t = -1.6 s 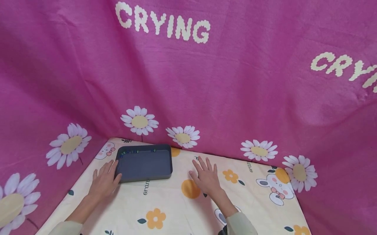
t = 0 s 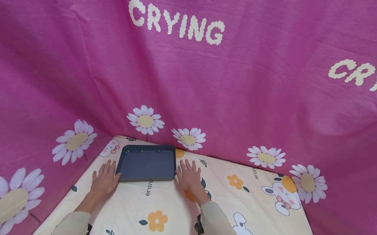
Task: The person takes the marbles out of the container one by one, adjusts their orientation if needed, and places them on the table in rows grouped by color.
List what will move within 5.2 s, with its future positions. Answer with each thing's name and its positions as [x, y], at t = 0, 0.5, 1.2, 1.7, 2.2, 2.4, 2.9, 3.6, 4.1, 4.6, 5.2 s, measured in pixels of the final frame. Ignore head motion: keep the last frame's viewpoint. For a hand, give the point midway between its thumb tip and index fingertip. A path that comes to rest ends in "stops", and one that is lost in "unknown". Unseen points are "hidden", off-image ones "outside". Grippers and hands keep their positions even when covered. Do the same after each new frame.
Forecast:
dark gray rectangular tray: [147, 163] [147, 163] [147, 163] [147, 163] [147, 164] [148, 164] [150, 165] [155, 167] [160, 168] [164, 169] hidden
left hand: [123, 166] [123, 166] [123, 166] [124, 166] [123, 165] [123, 165] [125, 166] [130, 167] [134, 165] [138, 167] unknown

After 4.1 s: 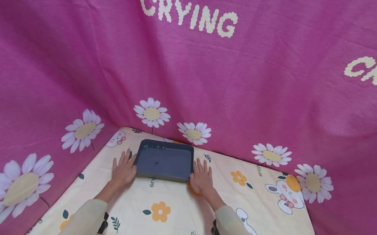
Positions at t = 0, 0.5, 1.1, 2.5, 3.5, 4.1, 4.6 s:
dark gray rectangular tray: [164, 161] [168, 162] hidden [186, 171] [196, 176] [200, 180] [204, 183]

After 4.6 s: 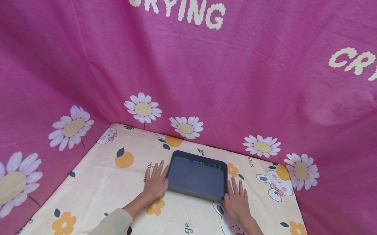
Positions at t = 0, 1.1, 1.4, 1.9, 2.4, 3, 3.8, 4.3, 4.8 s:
dark gray rectangular tray: [197, 176] [204, 180] stops
left hand: [171, 169] [177, 174] [178, 176] [178, 176] [179, 175] [191, 170] [205, 167] [208, 165] [210, 165]

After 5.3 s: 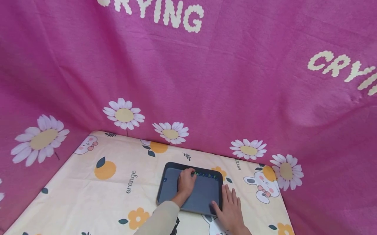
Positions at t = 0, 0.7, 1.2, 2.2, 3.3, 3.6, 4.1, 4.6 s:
green glass marble: [194, 173] [193, 173] [194, 172] [209, 211] [207, 226] [206, 226] stops
left hand: [198, 170] [196, 171] [197, 169] [211, 208] [210, 222] [208, 222] stops

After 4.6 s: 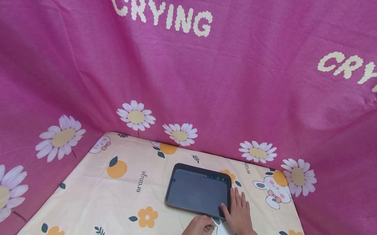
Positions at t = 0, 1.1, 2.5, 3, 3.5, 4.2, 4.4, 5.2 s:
left hand: [215, 224] [216, 224] [209, 180] [208, 175] stops

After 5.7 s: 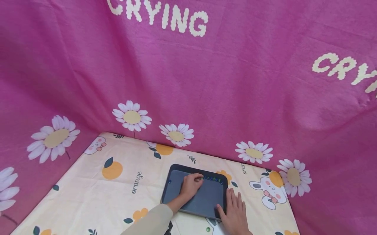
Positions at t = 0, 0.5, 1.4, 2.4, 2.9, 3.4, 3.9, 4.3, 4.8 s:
green glass marble: [202, 179] [206, 186] [207, 215] [204, 228] stops
left hand: [205, 176] [208, 183] [210, 212] [206, 225] stops

